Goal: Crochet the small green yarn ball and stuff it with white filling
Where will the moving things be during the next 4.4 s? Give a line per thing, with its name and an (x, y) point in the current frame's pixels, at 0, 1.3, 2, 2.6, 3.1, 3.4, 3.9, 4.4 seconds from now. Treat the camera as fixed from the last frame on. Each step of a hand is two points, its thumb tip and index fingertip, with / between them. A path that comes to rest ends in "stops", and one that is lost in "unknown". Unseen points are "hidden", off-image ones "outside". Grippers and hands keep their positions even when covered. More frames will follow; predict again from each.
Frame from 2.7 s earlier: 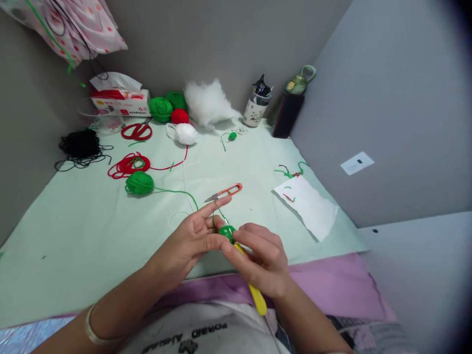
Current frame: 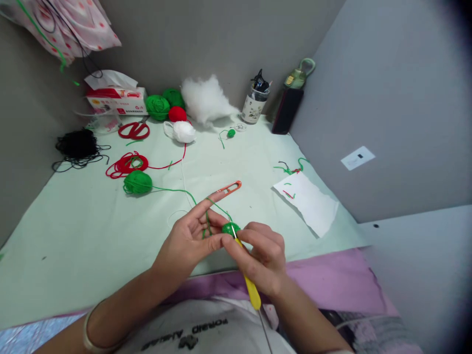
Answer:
yellow-handled crochet hook: (251, 284) (281, 221) (283, 215) (282, 224) (278, 244) (276, 247) (276, 223) (272, 220)
small green crocheted ball with white filling: (231, 230) (216, 245) (230, 238) (231, 237) (227, 238) (230, 230) (236, 233) (231, 230)
left hand: (234, 235)/(227, 195) (219, 255)/(238, 218) (231, 229)/(240, 207) (234, 242)/(241, 205) (237, 249)/(236, 193) (242, 239)/(227, 185) (229, 218)/(236, 194) (228, 214)/(240, 199)
right hand: (232, 239)/(219, 242) (259, 225)/(251, 230) (263, 218)/(253, 223) (258, 226)/(249, 228) (243, 239)/(234, 236) (242, 231)/(235, 224) (256, 221)/(252, 220) (258, 220)/(250, 219)

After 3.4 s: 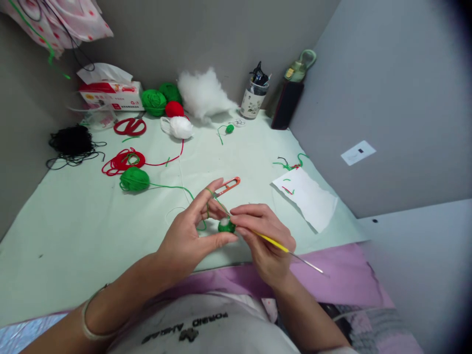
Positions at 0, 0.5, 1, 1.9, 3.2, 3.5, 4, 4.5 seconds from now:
yellow-handled crochet hook: (274, 243) (273, 218) (269, 216) (261, 218) (263, 213) (267, 215) (269, 214) (279, 203)
small green crocheted ball with white filling: (226, 226) (232, 229) (227, 226) (228, 228) (226, 217) (222, 217) (223, 219) (222, 222)
left hand: (239, 235)/(224, 181) (225, 214)/(234, 190) (224, 210)/(238, 195) (232, 222)/(237, 196) (225, 216)/(228, 188) (220, 212)/(214, 176) (228, 223)/(215, 177) (228, 222)/(219, 178)
right hand: (239, 227)/(231, 220) (254, 217)/(249, 215) (254, 215)/(247, 215) (237, 215)/(233, 214) (240, 211)/(236, 206) (242, 212)/(239, 208) (245, 210)/(240, 209) (261, 204)/(250, 211)

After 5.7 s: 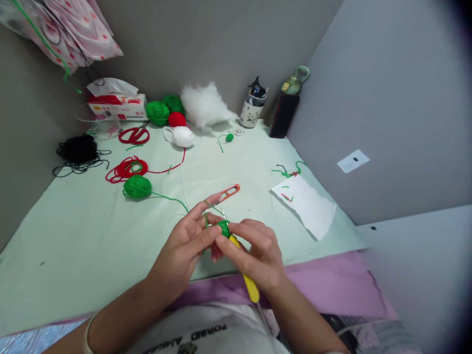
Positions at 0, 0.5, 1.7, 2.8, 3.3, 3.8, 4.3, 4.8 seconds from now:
yellow-handled crochet hook: (249, 280) (286, 235) (268, 224) (270, 223) (268, 231) (267, 226) (264, 219) (255, 218)
small green crocheted ball with white filling: (223, 229) (221, 232) (224, 235) (230, 243) (225, 237) (224, 229) (230, 233) (228, 234)
left hand: (223, 223)/(221, 195) (224, 230)/(223, 194) (231, 241)/(232, 199) (234, 250)/(239, 202) (238, 246)/(233, 192) (237, 237)/(233, 195) (233, 227)/(236, 202) (232, 230)/(234, 203)
right hand: (227, 239)/(212, 240) (257, 230)/(249, 227) (248, 228)/(240, 229) (251, 226)/(243, 227) (239, 235)/(233, 231) (239, 226)/(237, 223) (243, 222)/(239, 219) (233, 221)/(230, 219)

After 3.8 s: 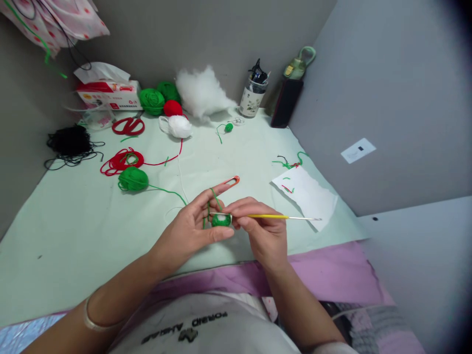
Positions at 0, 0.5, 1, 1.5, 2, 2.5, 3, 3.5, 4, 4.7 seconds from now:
yellow-handled crochet hook: (266, 217) (263, 211) (254, 210) (252, 204) (257, 208) (265, 208) (273, 203) (249, 274) (251, 263) (287, 228)
left hand: (235, 228)/(231, 186) (230, 219)/(234, 193) (230, 221)/(232, 194) (223, 207)/(225, 194) (221, 217)/(224, 190) (219, 213)/(221, 184) (218, 212)/(223, 187) (223, 212)/(215, 184) (231, 224)/(217, 178) (219, 214)/(233, 194)
right hand: (237, 218)/(234, 215) (241, 213)/(237, 211) (230, 212)/(228, 210) (232, 204)/(228, 203) (234, 209)/(230, 207) (242, 209)/(236, 207) (250, 207)/(242, 208) (229, 231)/(216, 229) (235, 225)/(221, 221) (256, 223)/(249, 220)

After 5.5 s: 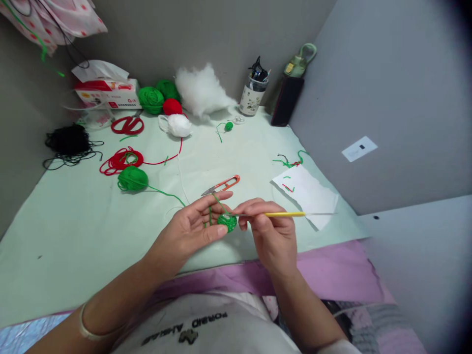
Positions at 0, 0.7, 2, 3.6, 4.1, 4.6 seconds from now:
yellow-handled crochet hook: (282, 214) (293, 225) (285, 212) hidden (289, 240) (287, 216)
left hand: (231, 225)/(233, 194) (231, 221)/(229, 194) (222, 212)/(241, 205) (234, 222)/(229, 194) (223, 221)/(237, 200) (232, 229)/(240, 205)
right hand: (255, 216)/(244, 213) (253, 226)/(239, 226) (268, 214)/(259, 217) unknown

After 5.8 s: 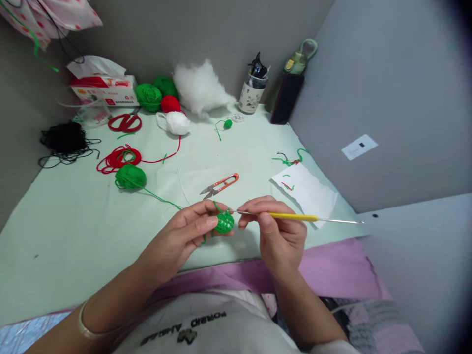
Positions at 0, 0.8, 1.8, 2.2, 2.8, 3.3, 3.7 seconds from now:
yellow-handled crochet hook: (292, 217) (276, 225) (282, 221) (274, 230) (245, 276) (286, 256) (292, 238)
left hand: (221, 216)/(228, 214) (233, 235)/(237, 201) (231, 233)/(235, 205) (231, 232)/(236, 205) (233, 224)/(236, 198) (232, 231)/(232, 194) (228, 227)/(229, 192)
right hand: (260, 213)/(249, 212) (248, 223)/(239, 220) (248, 225)/(234, 227) (239, 231)/(226, 233) (228, 238)/(215, 242) (248, 235)/(237, 230) (254, 231)/(248, 227)

